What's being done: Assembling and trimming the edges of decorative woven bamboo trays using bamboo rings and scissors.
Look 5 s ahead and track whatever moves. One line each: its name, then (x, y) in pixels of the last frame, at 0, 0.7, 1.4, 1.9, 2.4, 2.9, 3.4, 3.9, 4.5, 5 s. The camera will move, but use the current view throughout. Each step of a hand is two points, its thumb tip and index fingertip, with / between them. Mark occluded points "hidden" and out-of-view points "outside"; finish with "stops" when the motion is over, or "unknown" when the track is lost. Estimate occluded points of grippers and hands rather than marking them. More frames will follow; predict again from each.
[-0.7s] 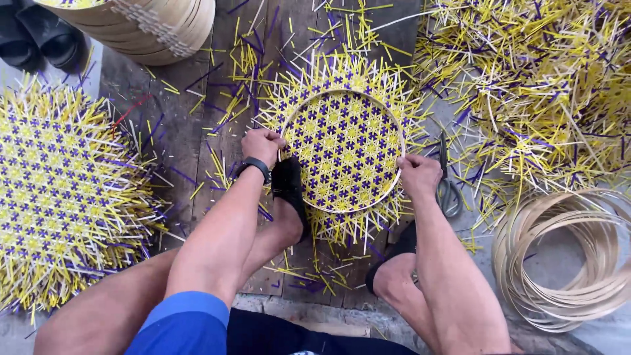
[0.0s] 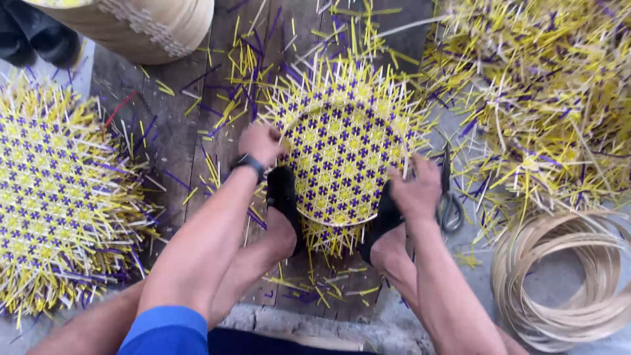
thin bamboo ring: (344, 163) (350, 182) (344, 191) (342, 194) (341, 193) (339, 190) (342, 180) (354, 152) (347, 172) hidden
yellow and purple woven bamboo mat: (343, 158) (348, 173) (343, 186) (342, 189) (340, 191) (336, 189) (339, 180) (354, 151) (347, 171) (367, 179)
left hand: (285, 144)/(277, 132) (353, 114)/(355, 113) (359, 119)/(341, 128) (357, 115)/(340, 121) (358, 118)/(336, 118) (292, 130)/(289, 139) (290, 123)/(286, 138) (266, 114)/(264, 122) (298, 139)/(295, 147) (294, 144)/(309, 145)
right hand: (384, 171)/(403, 156) (364, 159)/(362, 144) (403, 150)/(406, 159) (387, 134)/(402, 143) (371, 109)/(377, 111) (302, 123)/(314, 124) (304, 119)/(312, 123) (547, 236)/(555, 234) (394, 180)/(401, 190) (459, 183)/(435, 176)

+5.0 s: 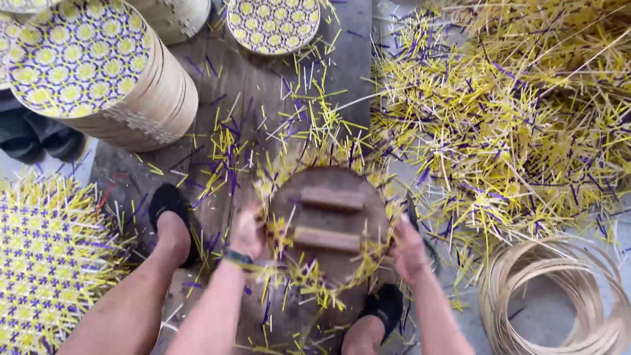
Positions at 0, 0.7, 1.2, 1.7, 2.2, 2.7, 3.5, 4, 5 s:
yellow and purple woven bamboo mat: (326, 225) (310, 240) (312, 237) (303, 232) (303, 233) (305, 242) (318, 239) (321, 245) (326, 245)
round wooden mold with two battens: (327, 221) (312, 237) (316, 234) (304, 230) (306, 231) (306, 240) (322, 236) (323, 243) (327, 246)
large metal scissors: (416, 232) (402, 243) (404, 246) (407, 241) (381, 243) (391, 246) (383, 233) (383, 239) (381, 231)
left hand: (256, 200)/(270, 199) (316, 268)/(330, 211) (352, 248)/(335, 184) (348, 237)/(340, 214) (345, 243)/(342, 222) (348, 242)/(342, 212) (355, 262)/(338, 235) (325, 270)/(337, 249) (310, 272)/(327, 261)
right hand: (408, 220)/(388, 215) (406, 268)/(427, 256) (408, 275)/(416, 273) (407, 270)/(412, 266) (366, 260)/(373, 266) (377, 262)/(388, 264) (390, 249)/(405, 240) (388, 251)/(404, 238) (380, 237)/(399, 217)

